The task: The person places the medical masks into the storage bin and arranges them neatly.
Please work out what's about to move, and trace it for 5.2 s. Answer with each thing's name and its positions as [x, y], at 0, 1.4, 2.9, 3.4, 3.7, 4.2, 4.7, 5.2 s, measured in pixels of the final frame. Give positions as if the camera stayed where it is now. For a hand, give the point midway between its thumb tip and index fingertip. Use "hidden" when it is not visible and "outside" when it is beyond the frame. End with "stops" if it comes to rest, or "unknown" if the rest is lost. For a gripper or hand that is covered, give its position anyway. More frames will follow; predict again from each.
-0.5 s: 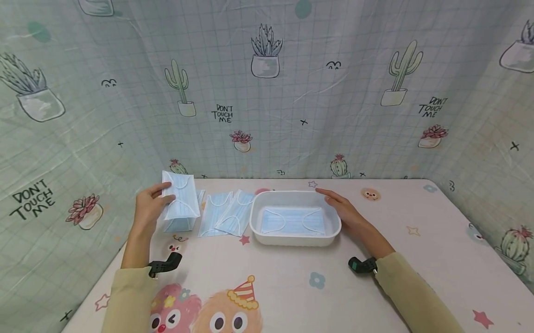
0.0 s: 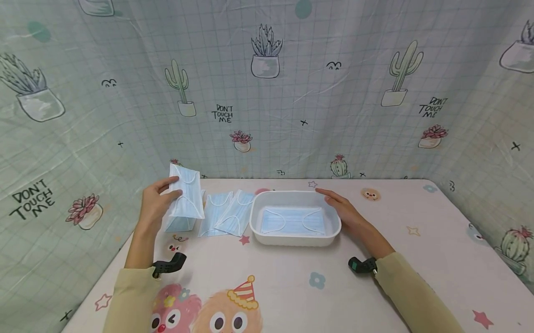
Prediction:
light blue medical mask: [186, 191] [208, 187] [237, 192] [249, 189] [256, 186] [264, 185] [274, 186] [282, 188]
left hand: [175, 184] [199, 181] [229, 184] [243, 181] [251, 179] [262, 177] [272, 178] [282, 180]

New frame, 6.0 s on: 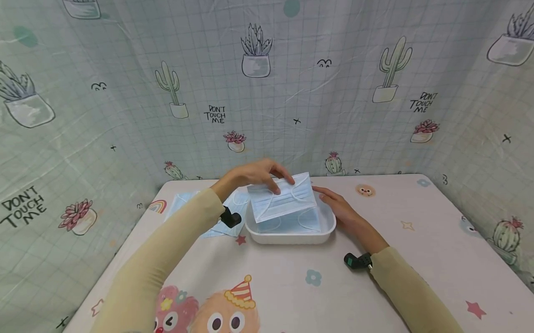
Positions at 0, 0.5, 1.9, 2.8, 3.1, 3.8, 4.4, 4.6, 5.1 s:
light blue medical mask: [282, 197] [285, 205] [290, 215] stops
left hand: [284, 188] [288, 196] [293, 208] [289, 210] [287, 208] [286, 205] [284, 199] [284, 194] [260, 183]

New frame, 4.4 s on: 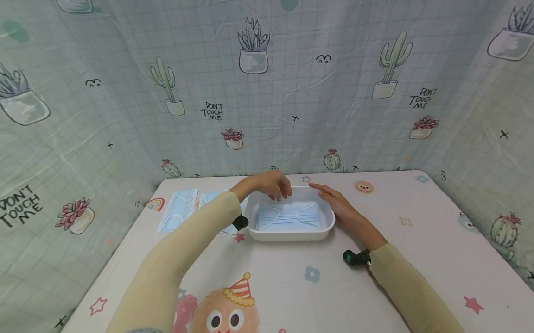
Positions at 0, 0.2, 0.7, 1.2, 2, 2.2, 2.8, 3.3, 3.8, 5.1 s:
left hand: [283, 197] [283, 192] [258, 181] [216, 181] [162, 195] [164, 201] [159, 208] [156, 214] [159, 210] [166, 213]

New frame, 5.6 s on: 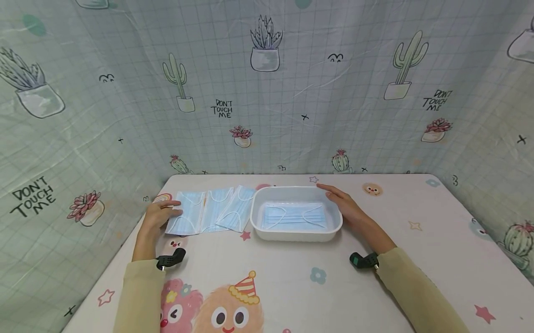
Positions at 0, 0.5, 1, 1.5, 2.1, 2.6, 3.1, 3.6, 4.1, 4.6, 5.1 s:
light blue medical mask: [185, 213] [186, 214] [185, 212] [184, 212] [186, 212] [186, 211] [185, 207] [184, 200] [187, 196] [193, 193] [200, 191]
left hand: [178, 209] [177, 209] [179, 209] [178, 208] [179, 209] [180, 211] [178, 204] [177, 198] [180, 194] [186, 191] [192, 189]

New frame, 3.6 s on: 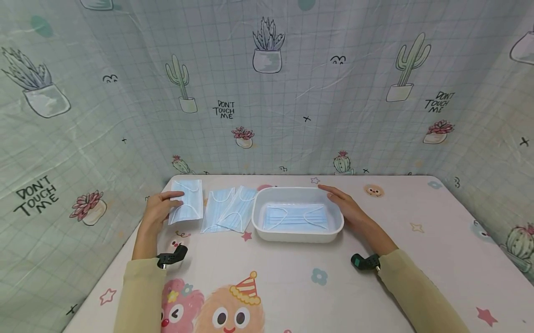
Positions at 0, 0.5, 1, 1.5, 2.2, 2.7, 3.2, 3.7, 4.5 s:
light blue medical mask: [186, 201] [189, 197] [195, 193] [202, 191] [211, 188] [218, 188] [224, 188] [228, 188] [233, 190]
left hand: [179, 199] [182, 194] [188, 191] [194, 189] [203, 186] [211, 186] [216, 186] [220, 186] [226, 188]

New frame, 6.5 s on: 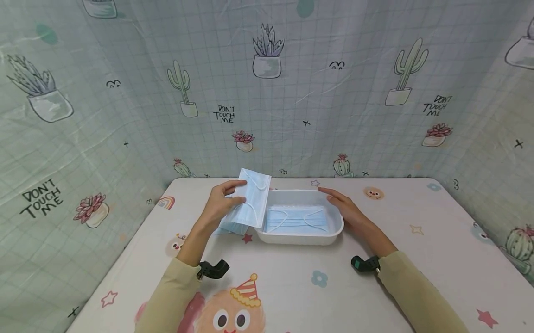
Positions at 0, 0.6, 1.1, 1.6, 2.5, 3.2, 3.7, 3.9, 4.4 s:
light blue medical mask: [251, 198] [261, 197] [265, 193] [272, 191] [283, 192] [293, 208] [297, 216] stops
left hand: [243, 191] [254, 189] [259, 185] [266, 183] [283, 183] [296, 198] [302, 208] stops

